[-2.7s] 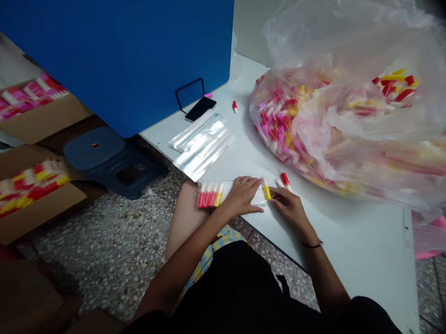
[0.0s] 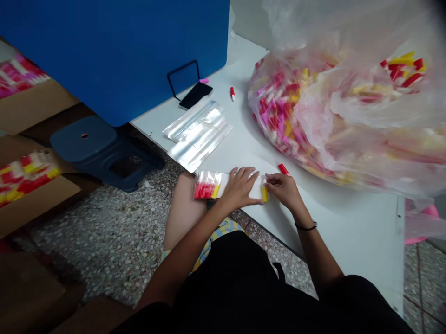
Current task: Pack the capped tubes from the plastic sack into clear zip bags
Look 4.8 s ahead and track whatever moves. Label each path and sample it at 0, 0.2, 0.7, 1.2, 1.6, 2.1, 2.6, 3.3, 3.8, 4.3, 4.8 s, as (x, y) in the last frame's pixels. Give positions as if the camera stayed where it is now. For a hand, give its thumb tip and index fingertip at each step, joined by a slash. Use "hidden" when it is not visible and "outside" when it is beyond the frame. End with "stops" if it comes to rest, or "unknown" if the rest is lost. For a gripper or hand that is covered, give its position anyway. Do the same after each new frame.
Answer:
clear zip bag with tubes: (227, 186) (227, 186) (227, 207) (238, 208) (231, 199) (233, 200) (233, 199) (234, 198) (235, 197) (233, 198) (235, 203)
yellow-capped tube: (264, 189) (264, 189) (259, 189) (249, 181) (236, 177) (240, 165) (247, 154) (255, 149) (250, 163) (246, 174) (247, 182)
left hand: (265, 203)/(260, 174) (264, 203)/(261, 175) (263, 200)/(247, 178) (232, 191)/(235, 189) (220, 191)/(221, 184) (229, 179)/(230, 173) (232, 172)/(234, 174) (235, 173)/(239, 177) (236, 175)/(241, 177) (237, 172)/(238, 174) (235, 175)/(235, 177)
right hand: (266, 183)/(264, 178) (265, 184)/(265, 177) (258, 190)/(256, 182) (247, 182)/(241, 176) (234, 178)/(227, 174) (240, 166)/(238, 155) (245, 158)/(250, 138) (254, 156)/(260, 130) (255, 153)/(261, 151) (244, 171)/(238, 163) (244, 177)/(239, 175)

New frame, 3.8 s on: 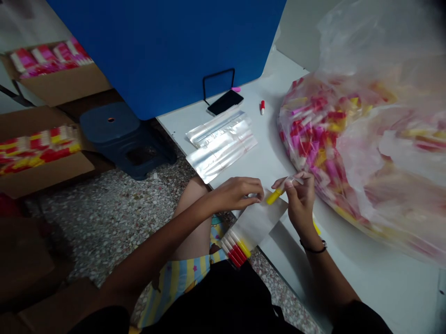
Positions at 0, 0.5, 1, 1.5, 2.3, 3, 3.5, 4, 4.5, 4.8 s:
clear zip bag with tubes: (253, 225) (250, 226) (248, 229) (242, 227) (240, 230) (243, 228) (240, 229) (250, 219) (252, 214) (249, 217)
yellow-capped tube: (278, 191) (271, 202) (266, 208) (261, 207) (258, 206) (259, 204) (257, 206) (267, 200) (267, 202) (264, 206)
left hand: (258, 200)/(263, 203) (259, 197)/(260, 198) (253, 195)/(253, 198) (254, 191)/(250, 194) (251, 192)/(249, 195) (251, 190)/(250, 193) (251, 192)/(250, 194) (264, 192)/(260, 193) (264, 189)/(261, 192) (259, 189)/(262, 195)
right hand: (287, 183)/(295, 181) (268, 197)/(263, 187) (263, 201)/(258, 196) (262, 202)/(256, 199) (255, 204)/(254, 201) (265, 208)/(266, 209) (261, 213)/(260, 205) (277, 201)/(273, 202) (275, 200)/(271, 201) (264, 201)/(263, 193)

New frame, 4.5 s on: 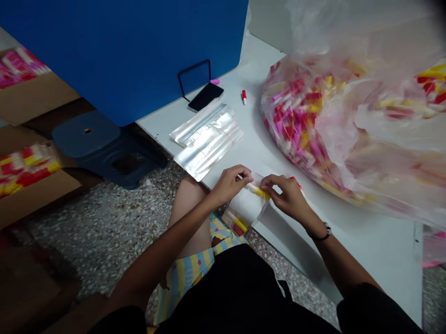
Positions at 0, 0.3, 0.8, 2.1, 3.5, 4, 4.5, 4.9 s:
clear zip bag with tubes: (245, 204) (244, 207) (241, 209) (245, 185) (243, 193) stops
yellow-capped tube: (258, 190) (256, 194) (249, 202) (270, 190) (261, 198) stops
yellow-capped tube: (299, 197) (299, 197) (299, 197) (299, 197) (311, 200) (287, 188) (290, 194) (286, 196)
left hand: (254, 178)/(251, 182) (250, 180)/(253, 184) (249, 183)/(253, 186) (274, 201)/(269, 174) (270, 206)/(268, 174) (276, 209)/(273, 176) stops
right hand: (265, 187)/(261, 189) (255, 190)/(254, 182) (254, 199)/(253, 192) (281, 196)/(285, 189) (305, 205)/(304, 201) (284, 193)/(285, 193) (282, 193)/(285, 194) (278, 192)/(280, 191)

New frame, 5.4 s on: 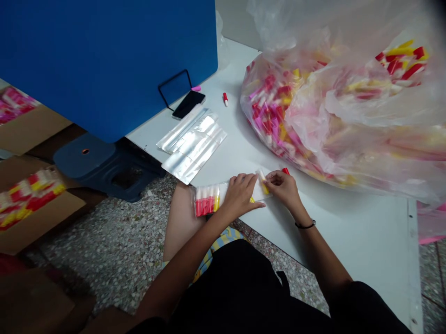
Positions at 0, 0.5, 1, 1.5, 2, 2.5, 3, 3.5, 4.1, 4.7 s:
clear zip bag with tubes: (230, 195) (230, 196) (231, 194) (231, 207) (229, 212) (228, 220) (226, 219) (227, 210) (229, 204) (228, 201)
yellow-capped tube: (252, 196) (252, 197) (253, 197) hidden hidden hidden hidden hidden (245, 206) (251, 198)
yellow-capped tube: (263, 184) (266, 188) (273, 185) (282, 195) (273, 209) (259, 217) (253, 224) (279, 201) (281, 192) (266, 189)
left hand: (267, 205)/(258, 176) (267, 204)/(256, 175) (269, 206)/(258, 174) (275, 203)/(269, 206) (267, 214)/(256, 211) (263, 228)/(246, 240) (244, 230)/(235, 224) (262, 217)/(263, 202) (250, 220)/(255, 183) (261, 205)/(257, 176)
right hand: (264, 181)/(268, 178) (268, 191)/(263, 175) (273, 180)/(276, 169) (290, 197)/(286, 189) (280, 208)/(284, 220) (268, 227)/(264, 219) (257, 235)/(270, 235) (288, 196)/(278, 194) (282, 185)/(286, 178) (266, 182)/(264, 175)

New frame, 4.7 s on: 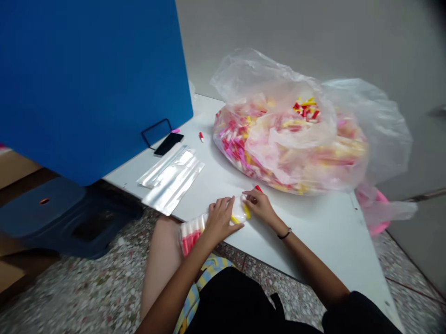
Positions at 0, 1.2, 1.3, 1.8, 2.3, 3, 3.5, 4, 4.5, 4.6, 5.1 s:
yellow-capped tube: (233, 218) (238, 221) (238, 222) (238, 223) (238, 224) (237, 224) (233, 228) (238, 216) stops
yellow-capped tube: (245, 208) (247, 215) (247, 215) (247, 217) (244, 215) (240, 221) (239, 216) stops
red-capped tube: (259, 190) (259, 190) (259, 190) (259, 190) (259, 190) (259, 190) (259, 190) (252, 204) (243, 202) (243, 202) (248, 194)
right hand: (244, 201)/(241, 195) (243, 208)/(243, 204) (245, 206)/(244, 204) (246, 204)/(244, 205) (247, 214)/(244, 210) (244, 218)/(243, 211) (247, 211)/(242, 205) (251, 206)/(252, 204) (244, 203)/(243, 199) (244, 203)/(241, 196) (247, 197)/(249, 188)

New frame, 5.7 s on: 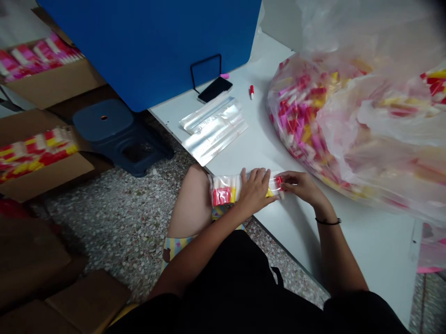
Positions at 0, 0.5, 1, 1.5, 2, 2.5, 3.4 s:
clear zip bag with tubes: (245, 189) (246, 187) (245, 187) (244, 187) (242, 190) (234, 198) (238, 173)
left hand: (282, 195)/(271, 171) (280, 197)/(271, 171) (280, 197)/(272, 171) (281, 195)/(273, 171) (279, 193)/(273, 171) (268, 190)/(264, 175) (168, 193)/(177, 175)
right hand: (281, 185)/(278, 178) (281, 179)/(279, 173) (278, 177)/(274, 173) (278, 185)/(276, 181) (275, 184)/(275, 184) (268, 183)/(267, 183) (292, 158)/(284, 170)

